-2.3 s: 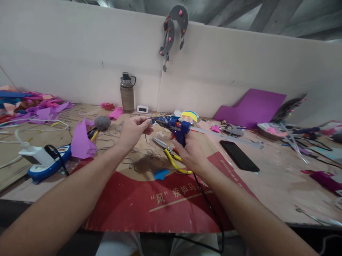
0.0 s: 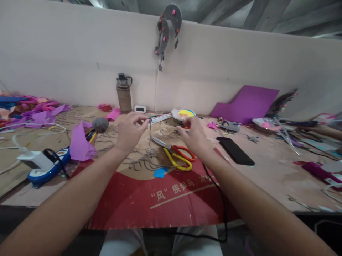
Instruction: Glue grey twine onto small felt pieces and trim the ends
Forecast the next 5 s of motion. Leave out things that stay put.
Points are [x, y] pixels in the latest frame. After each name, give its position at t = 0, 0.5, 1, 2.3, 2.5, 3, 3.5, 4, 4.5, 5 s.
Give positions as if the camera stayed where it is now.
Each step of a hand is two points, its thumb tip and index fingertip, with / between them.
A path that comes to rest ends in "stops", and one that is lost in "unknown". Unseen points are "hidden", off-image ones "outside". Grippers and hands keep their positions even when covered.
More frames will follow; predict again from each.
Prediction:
small blue felt piece with grey twine: [149, 120] [151, 121] [154, 124] [155, 129] [154, 129] [154, 127] [156, 127] [152, 124] [136, 111] [143, 116]
left hand: [147, 121]/[149, 120] [151, 120]/[151, 120] [154, 123]/[155, 123] [153, 131]/[156, 132] [152, 129]/[154, 130] [154, 126]/[152, 126] [157, 127]/[155, 127] [151, 122]/[150, 123] [135, 111]/[134, 112] [142, 116]/[139, 118]
right hand: [178, 128]/[183, 125] [157, 125]/[157, 124] [157, 122]/[157, 125] [157, 128]/[157, 130] [158, 128]/[158, 129] [158, 129]/[160, 132] [159, 127]/[158, 128] [158, 127]/[157, 130] [150, 144]/[150, 150] [188, 137]/[189, 136]

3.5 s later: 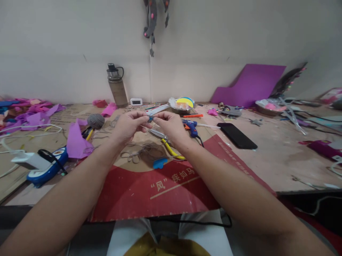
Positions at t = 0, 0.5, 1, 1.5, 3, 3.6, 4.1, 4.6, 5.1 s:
blue hot glue gun: [190, 126] [190, 126] [190, 126] [184, 121] [158, 113] [158, 113] [156, 114] [162, 112] [182, 119]
small blue felt piece with grey twine: [150, 119] [145, 115] [127, 103] [136, 108] [137, 112] [137, 112] [137, 114] [136, 112] [137, 111]
left hand: [151, 118]/[149, 118] [144, 114]/[143, 115] [126, 103]/[125, 104] [134, 108]/[131, 110] [136, 110]/[135, 113] [136, 111]/[135, 115] [137, 113]/[136, 115] [134, 111]/[132, 115] [136, 110]/[135, 111]
right hand: [154, 118]/[153, 119] [152, 118]/[152, 122] [145, 137]/[146, 143] [186, 127]/[187, 126] [160, 127]/[157, 122] [161, 127]/[157, 124] [159, 127]/[155, 124] [163, 127]/[161, 123] [185, 125]/[190, 126]

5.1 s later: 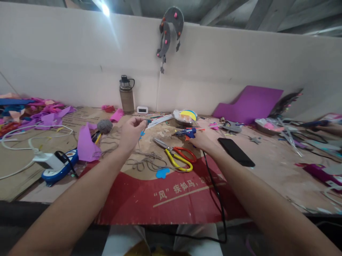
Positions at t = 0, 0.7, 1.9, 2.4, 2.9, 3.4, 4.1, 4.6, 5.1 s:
blue hot glue gun: [187, 132] [193, 142] [193, 142] [193, 142] [193, 142] [193, 142] [193, 142] [186, 137] [181, 132]
small blue felt piece with grey twine: [148, 122] [153, 124] [159, 127] [160, 132] [159, 132] [157, 132] [140, 116] [143, 116] [143, 119]
loose grey twine: [145, 161] [147, 160] [148, 160] [148, 161] [148, 161] [147, 162] [135, 166] [145, 163] [144, 164]
left hand: [146, 122]/[146, 122] [151, 124]/[151, 124] [158, 127]/[157, 127] [159, 133]/[160, 134] [159, 132]/[159, 134] [158, 131]/[158, 132] [139, 116]/[140, 117] [142, 116]/[142, 117] [143, 118]/[142, 120]
right hand: [189, 137]/[194, 139] [156, 126]/[157, 127] [163, 125]/[163, 129] [162, 130]/[162, 133] [162, 130]/[162, 133] [162, 130]/[161, 131] [139, 173]/[142, 171] [187, 140]/[188, 142] unknown

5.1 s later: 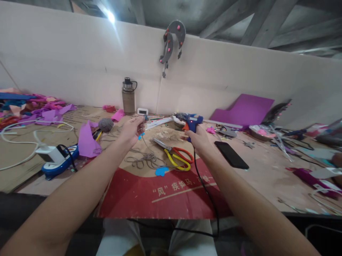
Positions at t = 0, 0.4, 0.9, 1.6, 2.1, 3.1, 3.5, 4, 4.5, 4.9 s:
blue hot glue gun: [181, 132] [176, 125] [175, 127] [174, 127] [175, 127] [176, 128] [185, 126] [191, 141] stops
small blue felt piece with grey twine: [145, 118] [148, 121] [151, 123] [152, 123] [152, 123] [152, 123] [149, 122] [155, 125] [156, 126] [160, 129]
left hand: [145, 117]/[144, 119] [147, 120]/[146, 122] [150, 122]/[149, 124] [153, 123]/[150, 125] [152, 123]/[150, 126] [153, 123]/[150, 125] [149, 122]/[147, 123] [155, 126]/[154, 125] [154, 126]/[153, 126] [160, 128]/[159, 127]

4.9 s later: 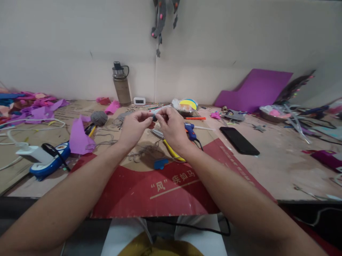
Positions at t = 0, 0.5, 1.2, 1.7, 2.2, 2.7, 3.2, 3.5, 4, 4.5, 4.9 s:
left hand: [154, 118]/[154, 117] [156, 119]/[156, 117] [153, 117]/[151, 118] [154, 118]/[152, 119] [155, 118]/[153, 118] [153, 118]/[152, 119] [154, 118]/[153, 118] [155, 119]/[157, 118] [156, 120]/[154, 119] [159, 120]/[158, 119] [161, 121]/[160, 122]

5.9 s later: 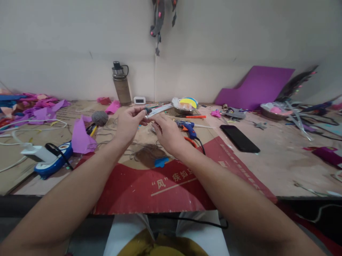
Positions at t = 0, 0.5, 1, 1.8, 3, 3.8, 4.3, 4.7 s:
blue hot glue gun: [188, 127] [188, 127] [181, 114] hidden [145, 91] hidden hidden [152, 90]
small blue felt piece with grey twine: [148, 111] [142, 106] [142, 109] [145, 111] stops
left hand: [148, 111]/[148, 110] [142, 107]/[141, 105] [142, 107]/[141, 108] [145, 110]/[144, 111] stops

